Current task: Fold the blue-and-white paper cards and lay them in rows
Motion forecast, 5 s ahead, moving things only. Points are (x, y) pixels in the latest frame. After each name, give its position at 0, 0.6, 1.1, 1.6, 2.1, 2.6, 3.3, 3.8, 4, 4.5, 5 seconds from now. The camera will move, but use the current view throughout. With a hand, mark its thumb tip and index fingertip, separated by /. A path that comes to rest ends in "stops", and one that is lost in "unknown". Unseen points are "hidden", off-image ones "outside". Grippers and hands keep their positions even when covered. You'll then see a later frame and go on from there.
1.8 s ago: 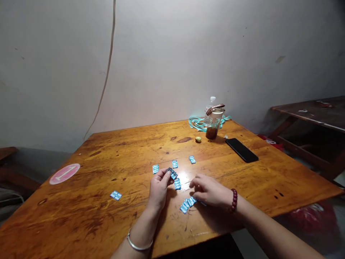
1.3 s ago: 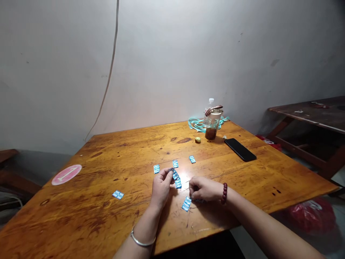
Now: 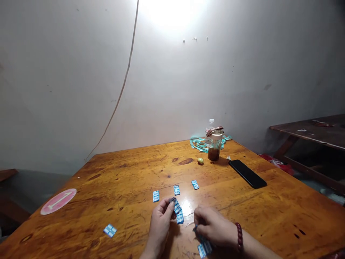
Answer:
small bunch of blue-and-white cards: (205, 248) (205, 248) (205, 248) (205, 248) (212, 246) (204, 247) (196, 236) hidden hidden hidden hidden
left hand: (176, 201)/(178, 201) (177, 202)/(179, 203) (181, 206)/(182, 205) (182, 207)/(181, 205) (180, 205)/(180, 202) (181, 206)/(180, 204) (180, 206)/(180, 204) (177, 204)/(176, 204) (177, 204)/(178, 204) (178, 207)/(178, 209) (177, 203)/(183, 203)
right hand: (201, 228)/(198, 228) (181, 204)/(182, 206) (184, 203)/(185, 206) (198, 199)/(195, 195) (224, 238)/(221, 236) (210, 248)/(204, 239) (197, 233)/(201, 231) (176, 203)/(183, 203) (177, 204)/(183, 203) (178, 211)/(181, 205) (178, 208)/(181, 207)

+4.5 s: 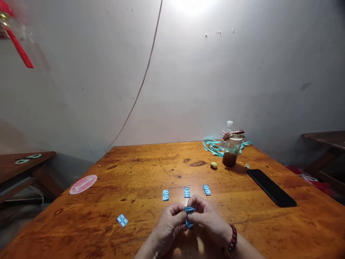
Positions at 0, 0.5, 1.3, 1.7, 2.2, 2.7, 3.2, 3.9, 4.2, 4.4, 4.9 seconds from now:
stack of blue-and-white cards: (189, 210) (190, 211) (188, 207) (188, 211) (188, 208) (189, 207) (190, 208) (187, 207) (187, 209) (187, 209) (216, 211)
left hand: (188, 212)/(189, 213) (188, 207)/(194, 208) (184, 206)/(190, 209) (186, 204)/(190, 212) (191, 215)/(193, 208) (185, 203)/(192, 206) (187, 206)/(190, 207) (184, 203)/(188, 205) (183, 204)/(187, 206) (184, 205)/(188, 207) (179, 199)/(180, 197)
right hand: (188, 216)/(192, 210) (189, 213)/(192, 212) (191, 207)/(186, 202) (191, 205)/(191, 204) (192, 206)/(192, 203) (192, 205)/(191, 203) (192, 207)/(188, 203) (191, 203)/(192, 207) (192, 204)/(191, 207) (191, 205)/(191, 207) (218, 206)/(215, 206)

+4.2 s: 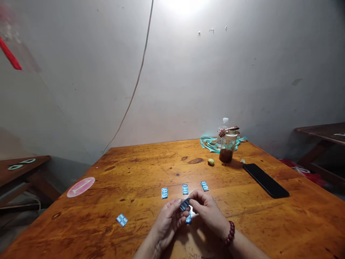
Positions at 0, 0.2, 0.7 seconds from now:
stack of blue-and-white cards: (185, 205) (185, 205) (213, 206)
left hand: (181, 201)/(185, 202) (182, 202)/(186, 203) (177, 196)/(178, 194)
right hand: (189, 200)/(189, 203) (189, 200)/(189, 203) (215, 201)/(212, 201)

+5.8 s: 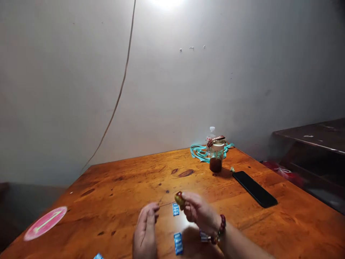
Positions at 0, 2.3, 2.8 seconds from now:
small yellow-green fruit: (180, 199) hidden (146, 243)
right hand: (183, 194)/(179, 201) (194, 204)/(193, 200) unknown

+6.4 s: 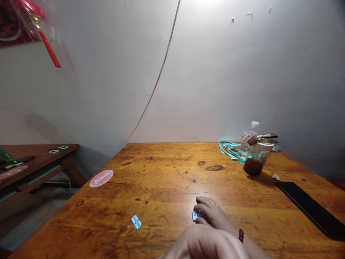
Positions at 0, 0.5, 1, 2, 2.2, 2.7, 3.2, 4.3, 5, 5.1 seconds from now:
heap of blue-and-white cards: (198, 216) (198, 215) (212, 235) (209, 221) (210, 222) (210, 225) (212, 232) (210, 235) stops
right hand: (199, 219)/(193, 211) (201, 215)/(194, 210) (204, 207)/(199, 200) (212, 208)/(209, 205) (214, 209)/(210, 207) (209, 208)/(206, 205) (216, 216)/(214, 209) (211, 219)/(208, 213) (215, 219)/(212, 205) (213, 222)/(208, 209)

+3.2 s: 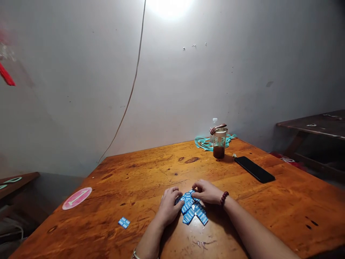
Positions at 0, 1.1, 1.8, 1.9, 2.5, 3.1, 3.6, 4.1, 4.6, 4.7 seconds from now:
left hand: (183, 201)/(184, 195) (181, 195)/(181, 198) (183, 205)/(183, 200) (183, 203)/(183, 201) (185, 205)/(182, 194) (183, 196)/(183, 192) (182, 203)/(183, 203) (175, 197)/(178, 194) (182, 208)/(182, 207) (182, 204)/(181, 205)
right hand: (193, 194)/(192, 190) (190, 197)/(188, 194) (193, 196)/(190, 187) (191, 199)/(188, 191) (197, 194)/(194, 185) (195, 188)/(193, 186) (198, 195)/(196, 198) (199, 201)/(196, 201) (191, 209)/(189, 204) (192, 204)/(190, 203)

